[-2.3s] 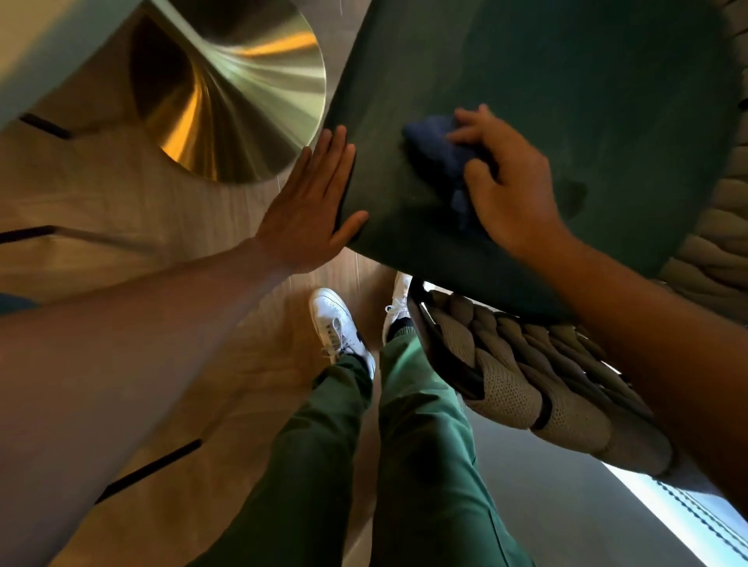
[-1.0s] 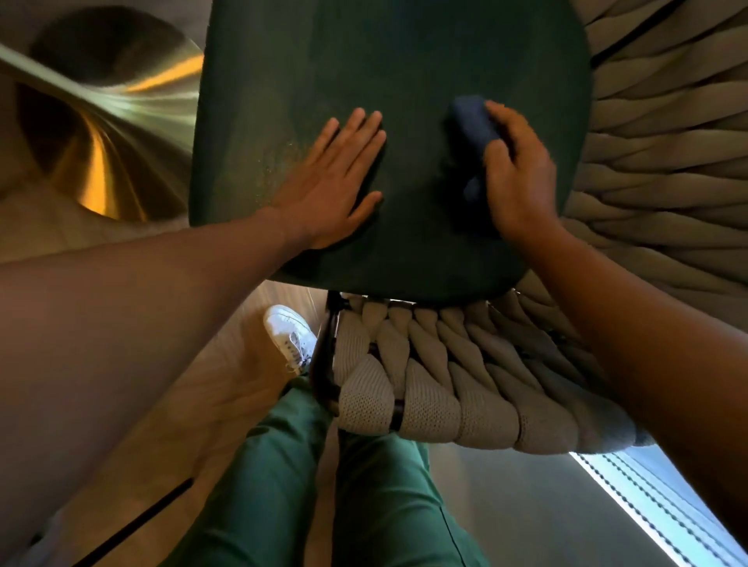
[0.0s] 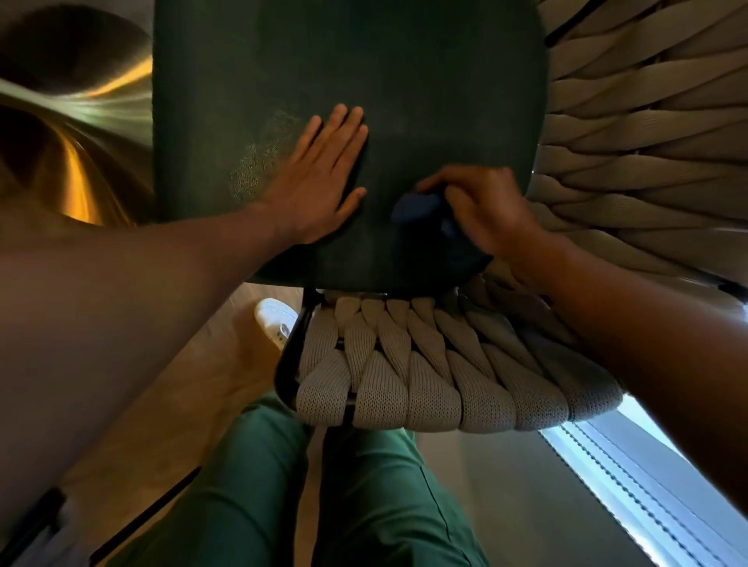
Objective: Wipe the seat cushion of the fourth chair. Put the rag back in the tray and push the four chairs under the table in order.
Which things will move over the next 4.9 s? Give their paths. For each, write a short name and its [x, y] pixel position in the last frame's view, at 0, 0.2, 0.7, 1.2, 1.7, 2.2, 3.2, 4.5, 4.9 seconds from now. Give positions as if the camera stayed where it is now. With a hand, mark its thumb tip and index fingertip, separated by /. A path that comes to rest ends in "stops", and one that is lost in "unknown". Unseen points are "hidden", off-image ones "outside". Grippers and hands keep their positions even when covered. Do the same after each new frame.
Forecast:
blue rag: [423, 210] [460, 158] [413, 177] [370, 195] [332, 174] [354, 260] hidden hidden hidden
left hand: [363, 186]/[359, 119] [378, 202]/[378, 140] [372, 211]/[380, 153] [310, 209]/[297, 147] [302, 224]/[283, 169] [302, 261]/[292, 188] unknown
right hand: [452, 185]/[424, 185] [471, 169]/[483, 127] [432, 224]/[429, 167] [393, 216]/[377, 175] [360, 217]/[342, 167] [372, 263]/[336, 246] unknown

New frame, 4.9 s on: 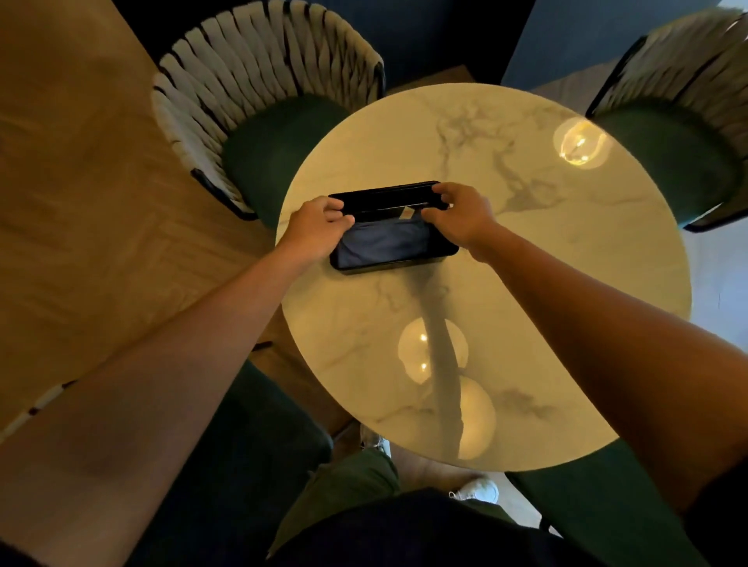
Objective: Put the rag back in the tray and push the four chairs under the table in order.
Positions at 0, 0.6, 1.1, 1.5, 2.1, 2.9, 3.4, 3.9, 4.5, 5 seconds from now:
woven chair with green seat: [608, 509] [608, 509] [608, 509] [608, 509] [644, 484] [632, 461] [633, 463] [626, 442] stops
left hand: [353, 216]/[345, 207] [511, 292]/[512, 286] [666, 478]/[662, 467] outside outside outside outside outside outside outside
right hand: [421, 209]/[435, 187] [540, 309]/[541, 293] [685, 536]/[684, 513] outside outside outside outside outside outside outside

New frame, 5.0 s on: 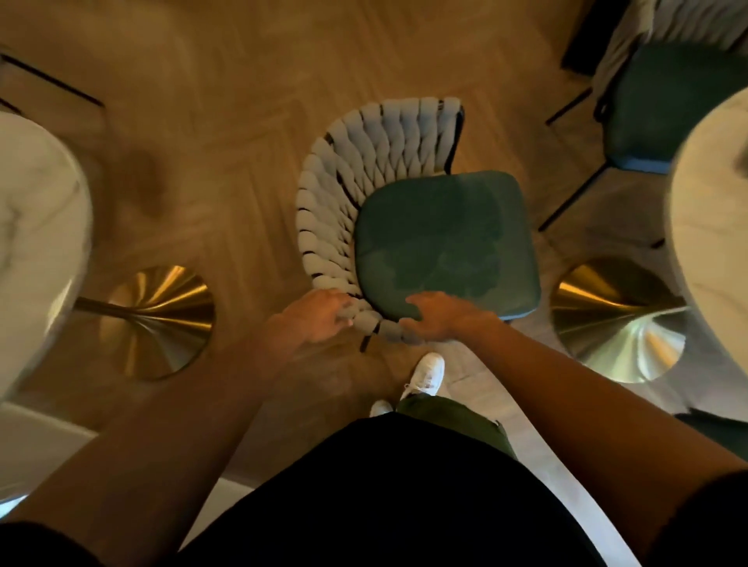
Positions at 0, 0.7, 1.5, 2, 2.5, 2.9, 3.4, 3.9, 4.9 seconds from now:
woven chair with green seat: [421, 240] [421, 240] [434, 249] [431, 257] [431, 261] [443, 245] [455, 236] [489, 253] [501, 271]
left hand: [350, 319]/[351, 301] [304, 238]/[312, 227] [294, 213]/[320, 216] [295, 194]/[317, 210] [301, 194]/[321, 208] [322, 150]/[338, 169] [351, 110]/[366, 129] [396, 125]/[412, 145] [403, 149]/[424, 167]
right hand: [397, 321]/[409, 294] [325, 247]/[347, 249] [300, 238]/[319, 245] [290, 230]/[313, 232] [302, 229]/[315, 232] [314, 185]/[325, 188] [337, 142]/[346, 147] [384, 156]/[391, 160] [401, 163]/[414, 183]

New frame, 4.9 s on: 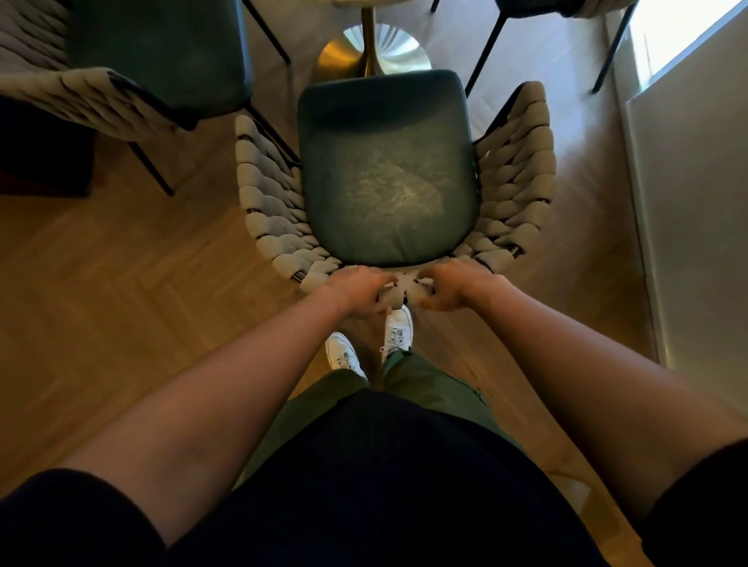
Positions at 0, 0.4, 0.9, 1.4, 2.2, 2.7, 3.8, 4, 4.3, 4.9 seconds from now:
woven chair with green seat: [392, 187] [395, 160] stops
woven chair with green seat: [140, 56] [140, 56] [140, 56] [140, 56] [140, 56] [140, 56] [150, 38] [151, 34] [167, 21] [158, 17]
left hand: [391, 305]/[396, 275] [317, 259]/[307, 234] [160, 292]/[154, 269] [22, 307]/[27, 285] outside outside outside outside outside outside
right hand: [414, 301]/[419, 281] [353, 249]/[356, 227] [177, 283]/[212, 269] [26, 298]/[59, 274] outside outside outside outside outside outside

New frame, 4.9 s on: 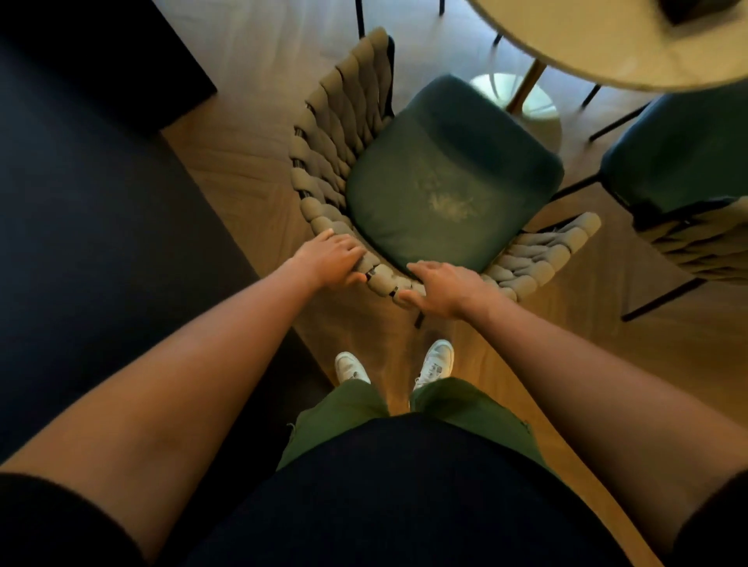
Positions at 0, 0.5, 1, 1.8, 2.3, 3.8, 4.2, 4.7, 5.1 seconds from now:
woven chair with green seat: [442, 193] [440, 213] stops
left hand: [364, 272]/[366, 247] [344, 167]/[339, 144] [325, 78]/[339, 60] outside outside outside outside outside outside
right hand: [400, 289]/[408, 260] [406, 184]/[416, 150] [353, 105]/[381, 91] outside/[345, 3] outside outside outside outside outside

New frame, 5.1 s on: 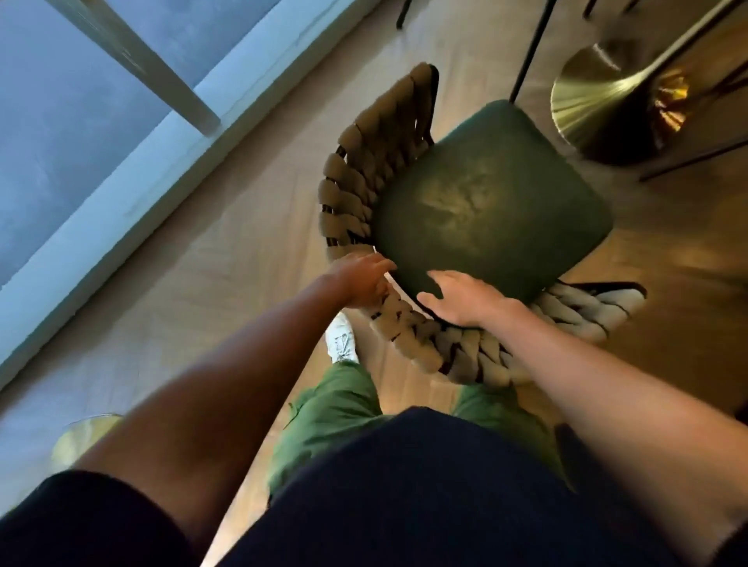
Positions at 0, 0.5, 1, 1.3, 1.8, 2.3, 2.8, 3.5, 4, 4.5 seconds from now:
woven chair with green seat: [473, 222] [476, 232] [473, 240] [480, 247] [524, 222] [579, 180] [587, 169] [589, 173] [598, 169] [588, 166]
left hand: [387, 284]/[395, 264] [353, 320]/[379, 293] [355, 311]/[384, 303] [380, 328]/[402, 323] [444, 298]/[478, 294] [505, 251]/[538, 242] [518, 240]/[546, 232] [627, 273]/[619, 249] [720, 297]/[705, 278] [716, 310]/[689, 280]
right hand: [420, 292]/[431, 270] [373, 339]/[394, 328] [400, 360]/[409, 337] [428, 375]/[435, 349] [498, 347]/[503, 320] [567, 290]/[570, 271] [578, 279]/[584, 260] outside outside outside

